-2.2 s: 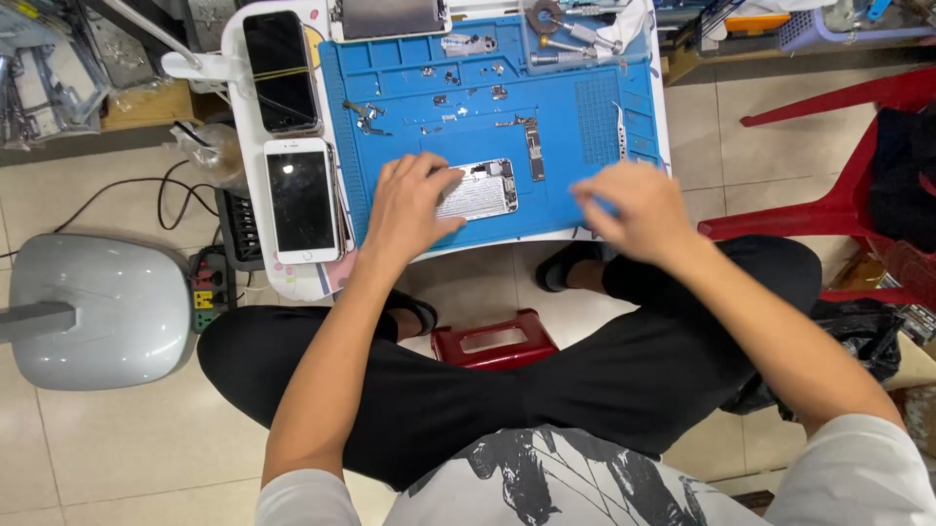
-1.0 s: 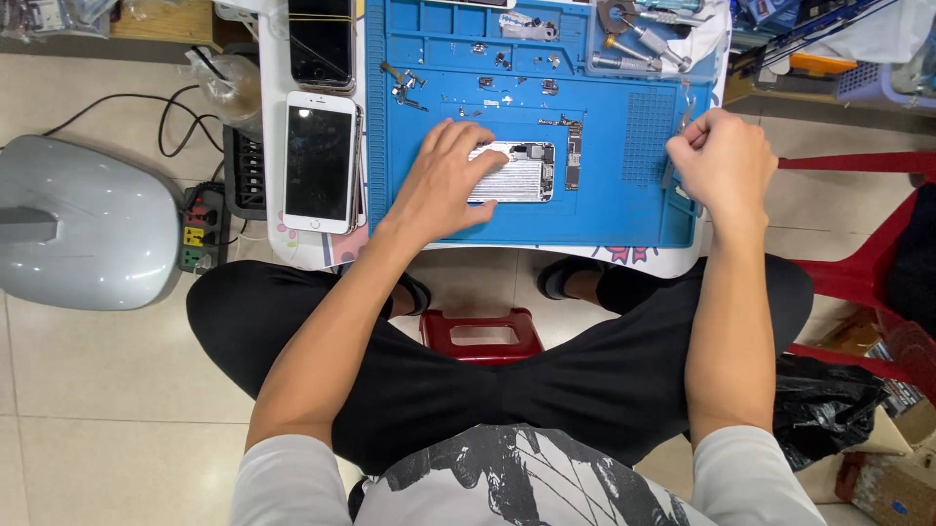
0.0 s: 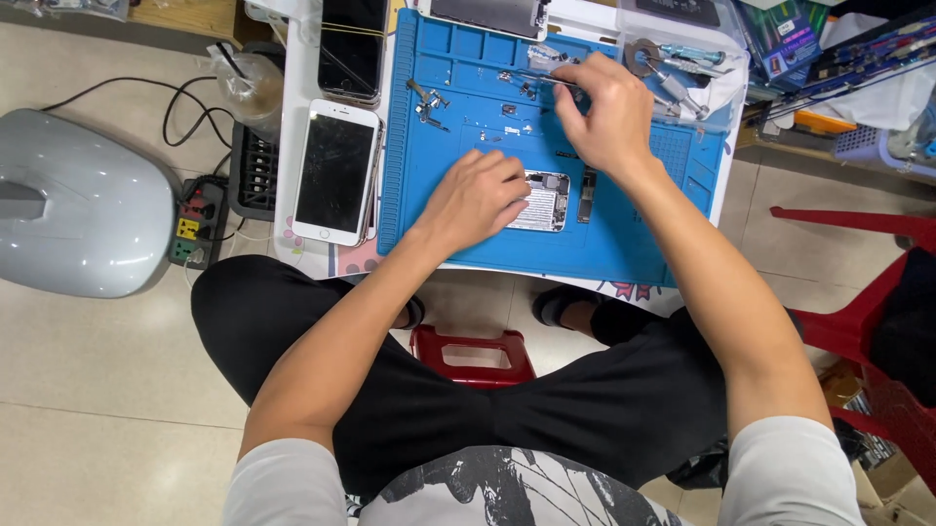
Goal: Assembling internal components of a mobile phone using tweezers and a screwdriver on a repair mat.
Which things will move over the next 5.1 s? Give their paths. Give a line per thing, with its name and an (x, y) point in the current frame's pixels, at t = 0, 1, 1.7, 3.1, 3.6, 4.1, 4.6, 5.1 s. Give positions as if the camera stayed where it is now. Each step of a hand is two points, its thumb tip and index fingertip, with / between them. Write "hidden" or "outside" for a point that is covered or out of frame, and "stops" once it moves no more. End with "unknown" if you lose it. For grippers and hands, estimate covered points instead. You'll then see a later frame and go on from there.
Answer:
curved metal tweezers: (563, 83) (551, 97) (554, 138) (582, 186) (590, 179) (602, 178) stops
left hand: (524, 202)/(520, 197) (523, 202)/(518, 196) (498, 135)/(492, 109) (543, 173)/(549, 150) (535, 154)/(546, 151) (535, 157)/(550, 153) (541, 164)/(555, 161) (538, 164)/(554, 161)
right hand: (561, 85)/(555, 75) (551, 99)/(543, 90) (556, 134)/(545, 135) (584, 182)/(574, 185) (594, 180)/(581, 183) (603, 174)/(592, 172) stops

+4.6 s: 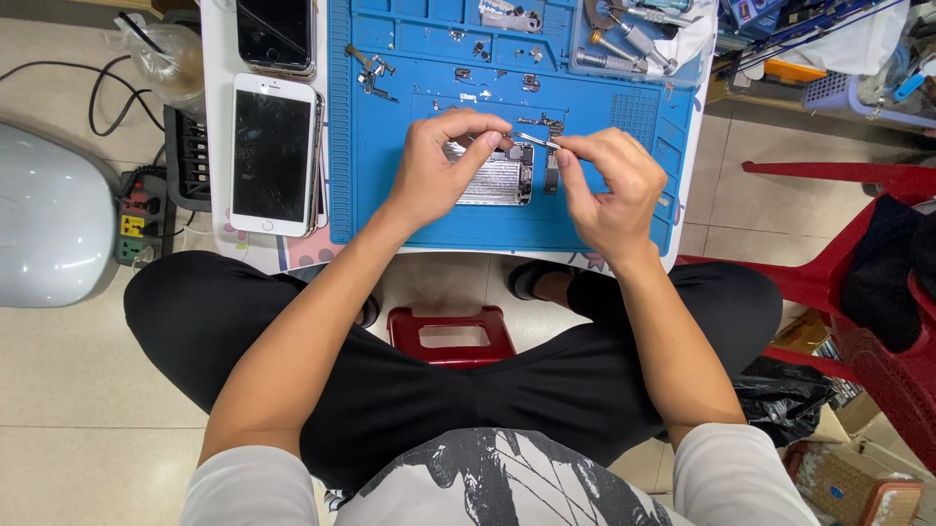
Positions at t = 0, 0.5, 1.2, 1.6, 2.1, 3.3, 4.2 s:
curved metal tweezers: (562, 148) (561, 146) (561, 151) (561, 150) (563, 150) (579, 173) (527, 197)
left hand: (499, 135)/(514, 130) (496, 135)/(513, 131) (500, 138)/(516, 139) (499, 140)/(516, 141) (500, 141)/(516, 142) (496, 164)/(506, 143) (478, 203)/(511, 143)
right hand: (563, 144)/(551, 139) (562, 142)/(551, 139) (564, 149)/(554, 147) (563, 147)/(553, 147) (568, 145)/(557, 147) (577, 166)/(565, 171) (542, 191)/(537, 196)

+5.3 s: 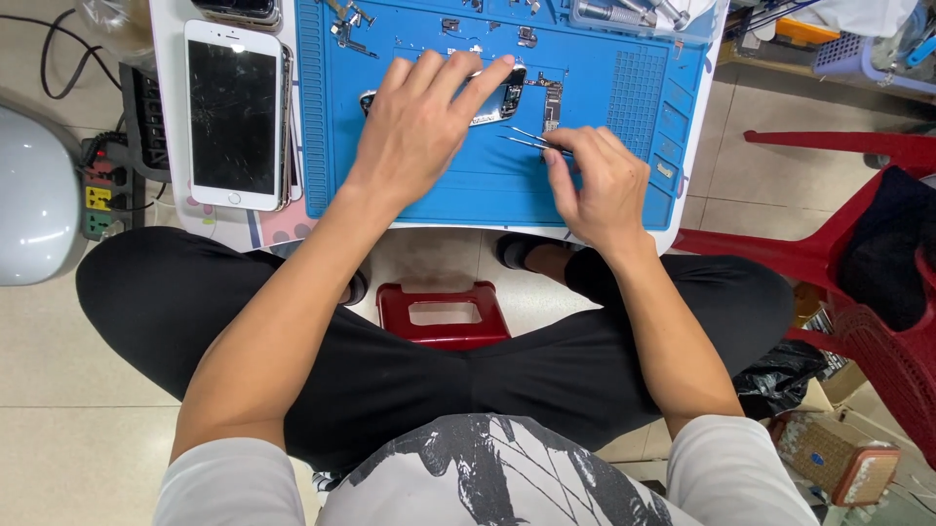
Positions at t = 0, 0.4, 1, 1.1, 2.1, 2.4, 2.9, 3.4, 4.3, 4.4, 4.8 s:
opened phone housing: (443, 99) (450, 113) (449, 108) (448, 108) (448, 109) (449, 110) (450, 109) (451, 121) (439, 118) stops
curved metal tweezers: (550, 146) (547, 161) (535, 190) (545, 184) (528, 164) (527, 163) (530, 162) (624, 141) (556, 134) stops
left hand: (448, 91)/(505, 56) (455, 97)/(500, 81) (470, 93)/(502, 72) (471, 91)/(501, 72) (467, 97)/(501, 74) (469, 96)/(501, 75) (468, 97)/(500, 76) (459, 117)/(496, 94) (446, 113)/(479, 96) (444, 114)/(478, 96) (464, 102)/(481, 95)
right hand: (553, 146)/(548, 142) (559, 166)/(537, 159) (514, 193)/(517, 177) (518, 167)/(521, 170) (515, 134)/(505, 134) (515, 133)/(505, 132) (517, 132)/(507, 132) (657, 148)/(622, 109) (523, 113)/(524, 113) stops

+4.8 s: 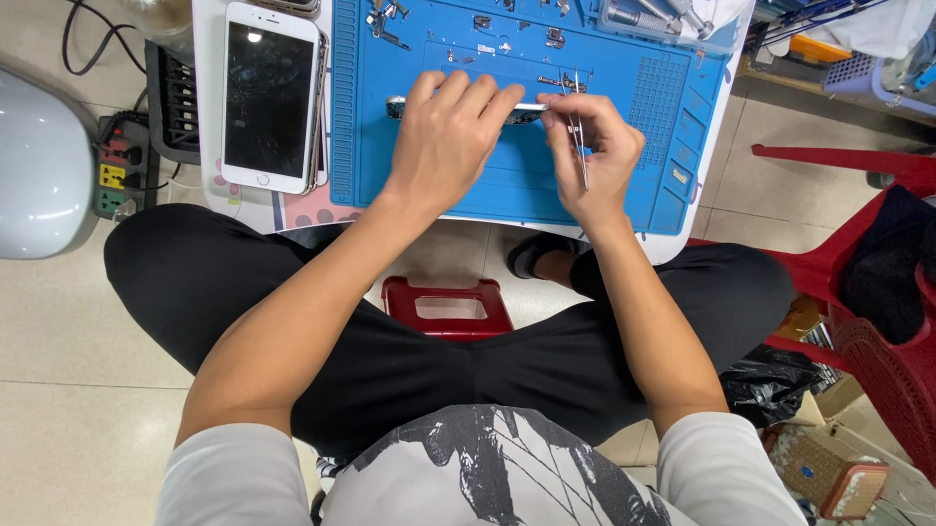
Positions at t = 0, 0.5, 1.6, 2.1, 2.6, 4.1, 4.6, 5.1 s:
curved metal tweezers: (578, 131) (578, 129) outside outside outside outside outside (636, 111)
left hand: (492, 98)/(510, 91) (492, 89)/(511, 91) (484, 105)/(518, 88) (480, 102)/(497, 118) (479, 102)/(496, 116) (491, 100)/(495, 111) (490, 100)/(496, 114) (530, 120)/(537, 85)
right hand: (550, 109)/(550, 110) (548, 109)/(549, 106) outside outside outside outside outside (595, 98)/(601, 107)

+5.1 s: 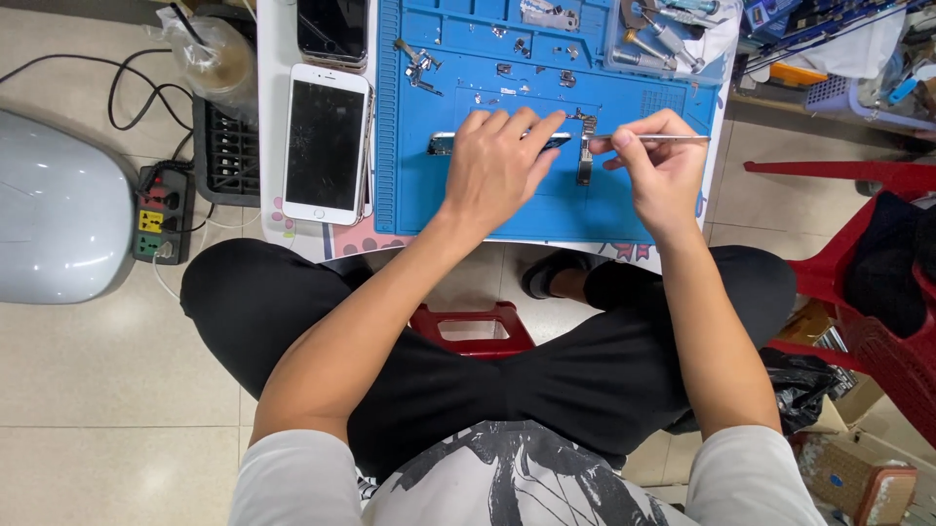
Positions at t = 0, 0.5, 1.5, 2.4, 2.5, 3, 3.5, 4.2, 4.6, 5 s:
curved metal tweezers: (648, 137) (641, 154) (647, 172) (608, 194) (607, 195) (603, 195) (614, 190) (581, 168) (576, 169) (574, 169)
left hand: (552, 150)/(559, 119) (555, 151)/(560, 146) (556, 155)/(558, 159) (554, 156)/(553, 155) (555, 156)/(553, 154) (555, 156)/(554, 155) (535, 157)/(543, 144) (499, 143)/(503, 155) (512, 151)/(510, 159) (513, 157)/(507, 156)
right hand: (612, 128)/(616, 135) (611, 148)/(612, 154) (616, 162)/(622, 156) (578, 180)/(582, 181) (578, 181)/(581, 180) (574, 180)/(578, 181) (581, 176)/(588, 174) (561, 156)/(557, 161) stops

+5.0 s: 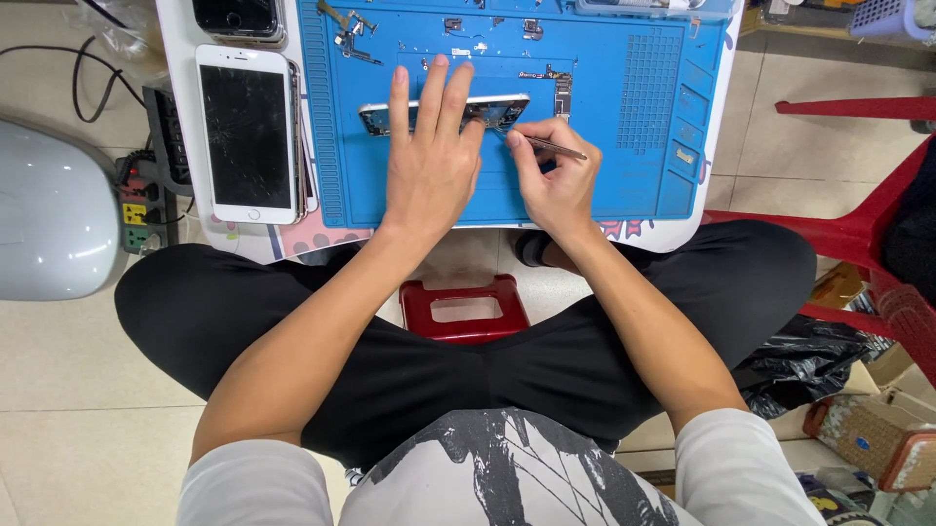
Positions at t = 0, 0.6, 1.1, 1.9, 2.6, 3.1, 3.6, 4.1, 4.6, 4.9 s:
curved metal tweezers: (541, 143) (539, 143) (539, 144) (564, 172) (674, 140) (657, 138) (653, 135) (653, 135) (653, 135) hidden
silver precision screwdriver: outside outside outside outside outside outside outside outside (625, 31) (540, 91)
left hand: (474, 131)/(467, 131) (475, 125)/(468, 133) (476, 127)/(465, 133) (476, 126)/(467, 131) (470, 131)/(474, 118) stops
right hand: (516, 132)/(515, 137) (515, 133)/(514, 138) (514, 134)/(513, 136) (535, 159)/(537, 154) (670, 112)/(667, 99) (659, 127)/(659, 89) outside outside (654, 9)/(645, 21) (540, 83)/(550, 91)

